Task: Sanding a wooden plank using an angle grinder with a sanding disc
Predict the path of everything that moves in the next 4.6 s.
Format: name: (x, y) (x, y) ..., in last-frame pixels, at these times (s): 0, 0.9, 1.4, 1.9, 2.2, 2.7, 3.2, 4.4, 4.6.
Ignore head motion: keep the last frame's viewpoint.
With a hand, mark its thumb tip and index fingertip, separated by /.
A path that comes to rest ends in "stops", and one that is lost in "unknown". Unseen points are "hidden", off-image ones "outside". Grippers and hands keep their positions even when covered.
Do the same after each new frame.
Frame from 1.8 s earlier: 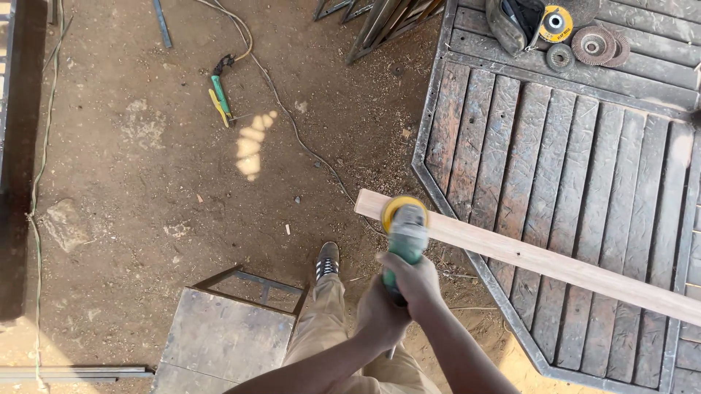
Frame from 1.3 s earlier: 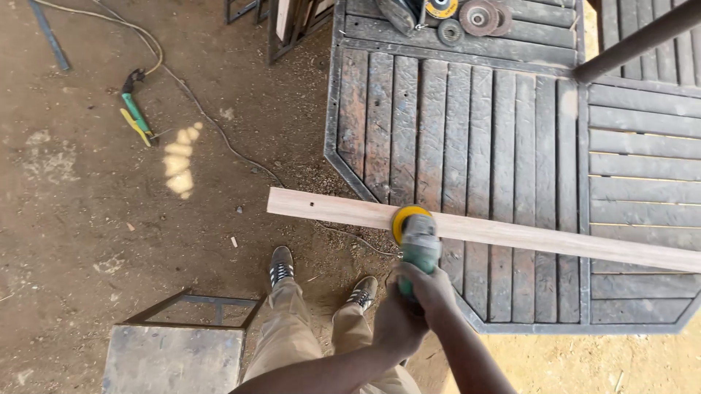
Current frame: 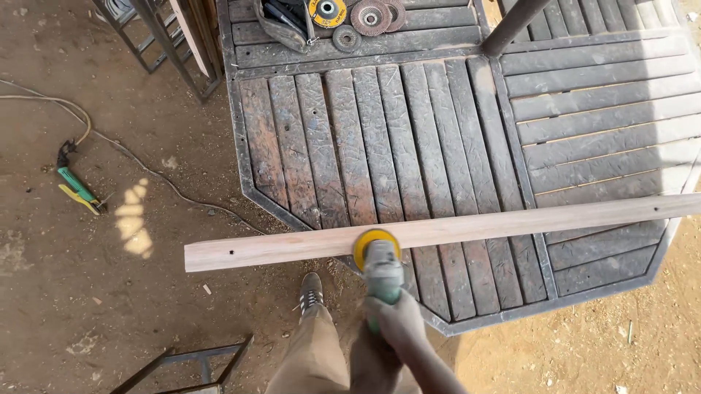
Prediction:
green angle grinder with yellow sanding disc: (383, 276) (479, 266) (550, 250) (433, 278) (595, 248) (564, 256) (659, 241) outside (657, 259)
left hand: (408, 338)/(401, 326) (509, 322)/(488, 315) (557, 311)/(530, 296) (454, 307)/(453, 300) (603, 296)/(583, 291) (593, 310)/(572, 301) (649, 290)/(630, 281) (692, 268)/(666, 258) (542, 250)/(539, 221)
right hand: (363, 304)/(374, 304) (478, 296)/(475, 290) (530, 261)/(528, 273) (463, 316)/(461, 305) (593, 269)/(595, 274) (589, 284)/(577, 285) (666, 256)/(665, 267) outside (650, 280)/(647, 279)

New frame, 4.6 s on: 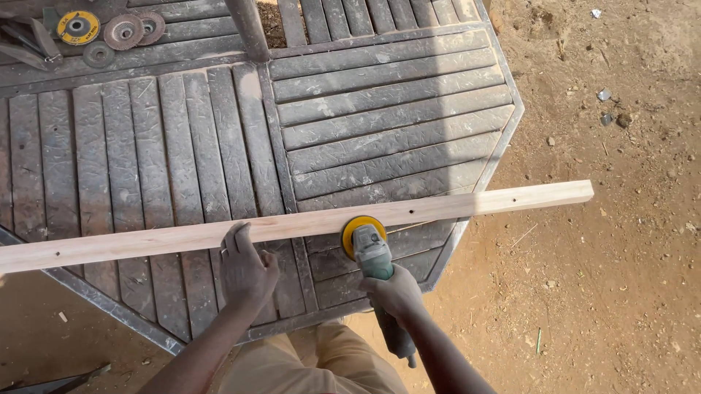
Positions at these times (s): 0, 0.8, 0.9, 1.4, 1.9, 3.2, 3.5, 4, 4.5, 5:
green angle grinder with yellow sanding disc: (376, 263) (488, 264) (464, 284) (454, 329) (402, 295) (440, 274) (487, 274) (453, 261) (501, 277) (381, 290)
long pale wooden plank: (263, 229) (259, 229) (259, 233) (218, 255) (181, 267) (188, 269) (197, 266) (192, 269) (193, 267) (186, 269)
left hand: (263, 258)/(248, 227) (315, 230)/(320, 200) (316, 222)/(324, 205) (211, 261)/(226, 239) (175, 288)/(172, 259) (254, 303)/(247, 243) (256, 304)/(246, 242) (255, 306)/(246, 243) (260, 298)/(247, 242) (234, 281)/(249, 241)
right hand: (357, 287)/(370, 285) (464, 268)/(468, 271) (438, 291)/(441, 297) (428, 339)/(433, 344) (375, 310)/(391, 311) (416, 289)/(431, 286) (460, 284)/(473, 287) (430, 278)/(441, 274) (475, 285)/(485, 289) (370, 318)/(391, 296)

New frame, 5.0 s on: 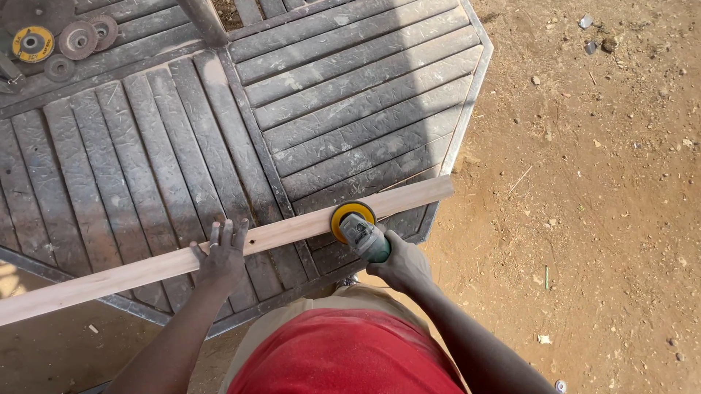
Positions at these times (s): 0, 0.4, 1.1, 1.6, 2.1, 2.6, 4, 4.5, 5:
green angle grinder with yellow sanding disc: (370, 243) (481, 241) (348, 220) (495, 197) (500, 205) (479, 198) outside (108, 300) (299, 248)
long pale wooden plank: (192, 259) (193, 259) (217, 257) (217, 257) (211, 257) (175, 260) outside (75, 290) (145, 273)
left hand: (237, 262)/(244, 222) (239, 260)/(245, 229) (242, 268)/(243, 241) (243, 265)/(244, 243) (242, 266)/(244, 241) (239, 251)/(250, 227) (15, 360)/outside outside (63, 295)/(72, 322)
right hand: (363, 269)/(381, 247) (464, 258)/(480, 252) (336, 250)/(365, 229) (480, 213)/(489, 214) (476, 219)/(486, 222) (459, 208)/(471, 217) outside (95, 331)/(129, 307) (287, 273)/(303, 273)

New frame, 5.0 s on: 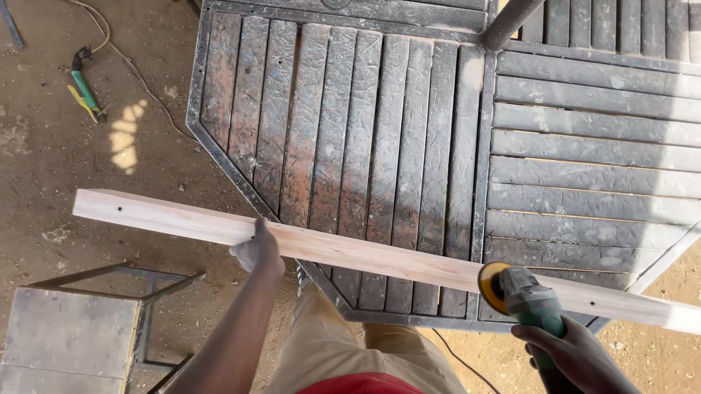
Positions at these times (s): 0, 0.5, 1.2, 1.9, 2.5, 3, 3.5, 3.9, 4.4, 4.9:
green angle grinder with yellow sanding disc: (537, 311) (573, 300) (294, 233) (211, 204) (450, 338) (445, 327) (492, 265) (355, 212) (140, 160) (216, 175)
long pale wooden plank: (383, 258) (400, 266) (231, 225) (231, 225) (330, 251) (344, 221) (287, 209) (128, 185) outside outside
left hand: (259, 220)/(246, 245) (273, 231)/(273, 252) (103, 217)/(151, 209) (113, 218)/(157, 214) (163, 223)/(164, 190) (178, 167)/(185, 174) (164, 189)/(160, 180) (160, 193)/(158, 183) (155, 232)/(153, 211) (167, 212)/(155, 196)
right hand: (515, 329)/(526, 335) (556, 314)/(565, 326) (274, 248)/(289, 253) (189, 222)/(216, 224) (419, 343)/(426, 363) (413, 333)/(421, 345) (466, 272)/(476, 281) (336, 229)/(352, 224) (118, 177)/(145, 173) (190, 203)/(222, 199)

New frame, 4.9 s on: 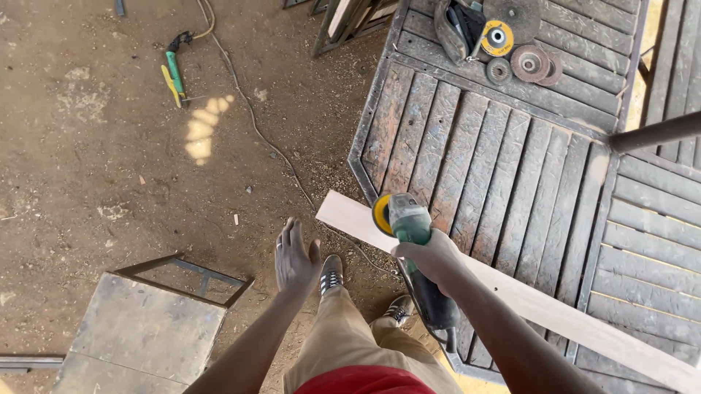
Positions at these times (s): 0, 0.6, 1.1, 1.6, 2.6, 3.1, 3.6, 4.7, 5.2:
green angle grinder with yellow sanding disc: (413, 232) (520, 301) (693, 374) outside outside (676, 333) (529, 254) (451, 209) (573, 285)
long pale wooden plank: (526, 302) outside outside outside outside (645, 305) (498, 240) (439, 222) (512, 250)
left hand: (313, 241)/(301, 222) (423, 271)/(428, 237) (505, 319)/(501, 274) (525, 318)/(556, 293) (566, 289)/(559, 260) (373, 207)/(343, 202) (324, 188)/(324, 182) (332, 173)/(334, 184) (330, 174)/(338, 181)
right hand: (390, 255)/(407, 252) (500, 313)/(514, 312) (665, 377)/(671, 383) outside outside (651, 335)/(653, 343) (509, 260)/(518, 269) (430, 216)/(444, 219) (550, 288)/(558, 300)

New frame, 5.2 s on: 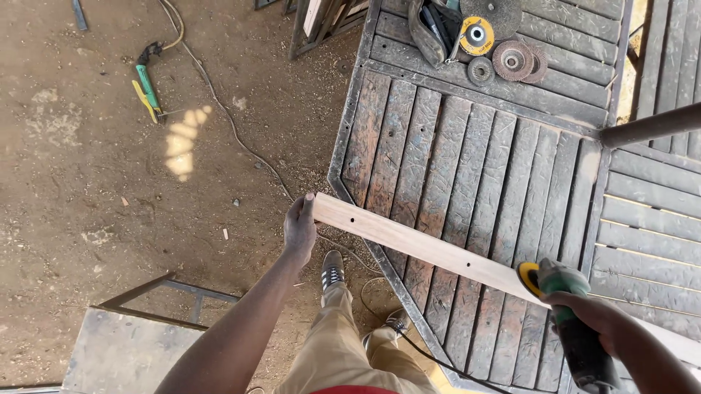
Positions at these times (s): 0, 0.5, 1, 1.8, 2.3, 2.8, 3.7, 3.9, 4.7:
green angle grinder with yellow sanding disc: (566, 298) (377, 210) (418, 246) (560, 362) (588, 328) (440, 290) (607, 364) (575, 343) (360, 294)
long pale wooden plank: (498, 276) (439, 259) (439, 259) (551, 285) (552, 290) (564, 291) (564, 296) (553, 298) (494, 275)
left hand: (308, 196)/(319, 201) (272, 220)/(291, 215) (260, 226)/(274, 226) (329, 171)/(322, 188) (317, 199)/(309, 215) (315, 203)/(300, 219) (314, 205)/(304, 216) (317, 212)/(311, 216) (315, 228)/(313, 241)
right hand: (542, 301)/(552, 313) (358, 222)/(372, 220) (390, 265)/(405, 263) (528, 364)/(547, 365) (559, 333)/(571, 337) (436, 322)/(451, 303) (574, 363)/(589, 369) (547, 355)/(563, 359) (341, 318)/(367, 314)

